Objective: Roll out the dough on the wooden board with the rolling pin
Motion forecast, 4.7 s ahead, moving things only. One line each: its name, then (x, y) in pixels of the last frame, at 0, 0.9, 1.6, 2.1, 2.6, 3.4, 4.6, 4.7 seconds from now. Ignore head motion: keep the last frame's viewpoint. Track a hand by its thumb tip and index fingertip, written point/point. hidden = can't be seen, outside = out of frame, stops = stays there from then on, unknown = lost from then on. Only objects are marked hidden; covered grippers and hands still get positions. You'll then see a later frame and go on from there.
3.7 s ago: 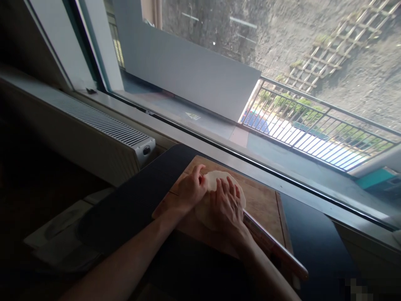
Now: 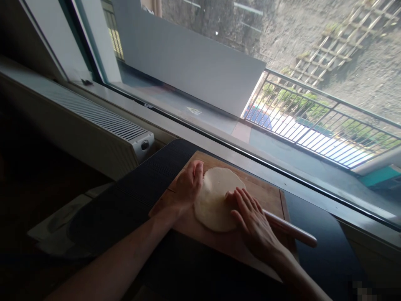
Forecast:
wooden rolling pin: (269, 217) (270, 194) (267, 206) (268, 200) (300, 214) (267, 201) (264, 200) (262, 217)
flat round dough: (219, 199) (219, 199) (219, 199) (220, 198) (246, 192) (225, 196) stops
left hand: (201, 165)/(204, 165) (203, 165)/(205, 165) (203, 165)/(205, 165) (208, 166)/(205, 165) (263, 165)/(254, 165) (211, 169)/(204, 159) (206, 169)/(208, 162) (206, 168)/(208, 162)
right hand: (232, 210)/(233, 191) (244, 161)/(245, 161) (235, 183)/(240, 173) (243, 170)/(244, 169) (294, 204)/(292, 191) (241, 170)/(241, 170) (229, 173)/(234, 167) (223, 197)/(229, 182)

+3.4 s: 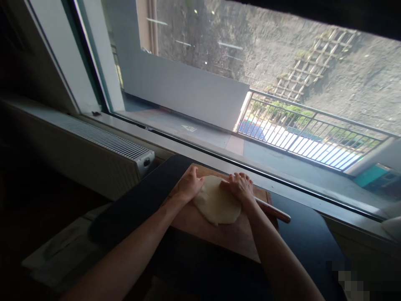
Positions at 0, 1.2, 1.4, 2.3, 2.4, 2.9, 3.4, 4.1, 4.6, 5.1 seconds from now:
wooden rolling pin: (254, 201) (251, 201) (248, 213) (247, 201) (244, 210) (243, 204) (244, 201) (242, 205) (279, 221) (283, 207)
flat round dough: (217, 200) (215, 200) (215, 200) (215, 200) (215, 200) (215, 200) (215, 200) (215, 200) (221, 200) (235, 201)
left hand: (204, 178)/(198, 171) (200, 178)/(202, 173) (200, 178)/(202, 173) (199, 177)/(201, 173) (199, 177)/(201, 173) (199, 177)/(201, 173) (199, 177)/(201, 173) (198, 177)/(199, 172) (226, 181)/(221, 178) (219, 185)/(218, 190)
right hand: (229, 177)/(231, 178) (220, 181)/(225, 175) (215, 200)/(220, 188) (217, 181)/(221, 176) (212, 198)/(215, 186) (214, 187)/(217, 182) (217, 181)/(220, 179) (215, 186)/(218, 178) (252, 190)/(251, 194) (274, 180)/(268, 184)

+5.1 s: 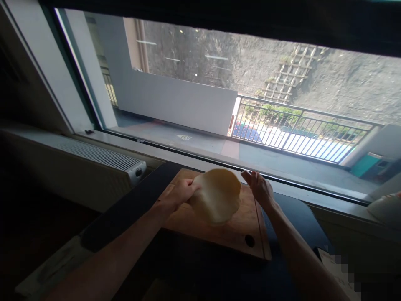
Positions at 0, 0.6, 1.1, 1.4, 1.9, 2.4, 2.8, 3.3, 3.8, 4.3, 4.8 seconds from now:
wooden rolling pin: (264, 198) (239, 198) (238, 197) (234, 203) (233, 204) (232, 205) (233, 205) (232, 204) (233, 204) (246, 203) (258, 204)
flat round dough: (216, 196) (205, 208) (202, 208) (202, 208) (202, 208) (202, 208) (202, 208) (202, 208) (202, 208) (203, 206) (215, 192)
left hand: (201, 184)/(201, 188) (196, 187)/(193, 187) (198, 183)/(195, 188) (196, 184)/(195, 186) (194, 183)/(194, 186) (192, 182)/(193, 180) (191, 181)/(193, 179) (189, 181)/(192, 179) (189, 180)/(191, 178) (202, 184)/(197, 185) (204, 182)/(203, 184)
right hand: (253, 174)/(251, 179) (211, 180)/(214, 176) (209, 180)/(213, 178) (205, 188)/(208, 183) (204, 189)/(207, 181) (203, 188)/(206, 182) (204, 186)/(207, 181) (204, 184)/(206, 178) (206, 180)/(209, 176) (232, 183)/(233, 190) (245, 182)/(246, 190)

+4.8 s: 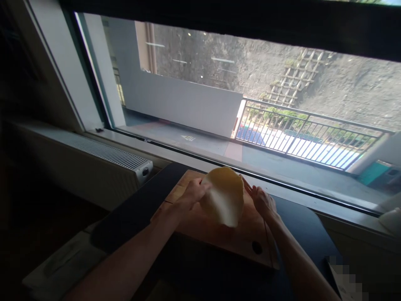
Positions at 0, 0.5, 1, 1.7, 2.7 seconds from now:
wooden rolling pin: (265, 209) (242, 205) (243, 207) (238, 212) (239, 208)
flat round dough: (222, 196) (214, 204) stops
left hand: (212, 184)/(210, 186) (201, 186)/(200, 187) (198, 184)/(198, 180) stops
right hand: (252, 187)/(252, 194) (221, 176)/(221, 178) (216, 181)/(220, 183) (209, 185)/(210, 185) (210, 183)/(213, 183)

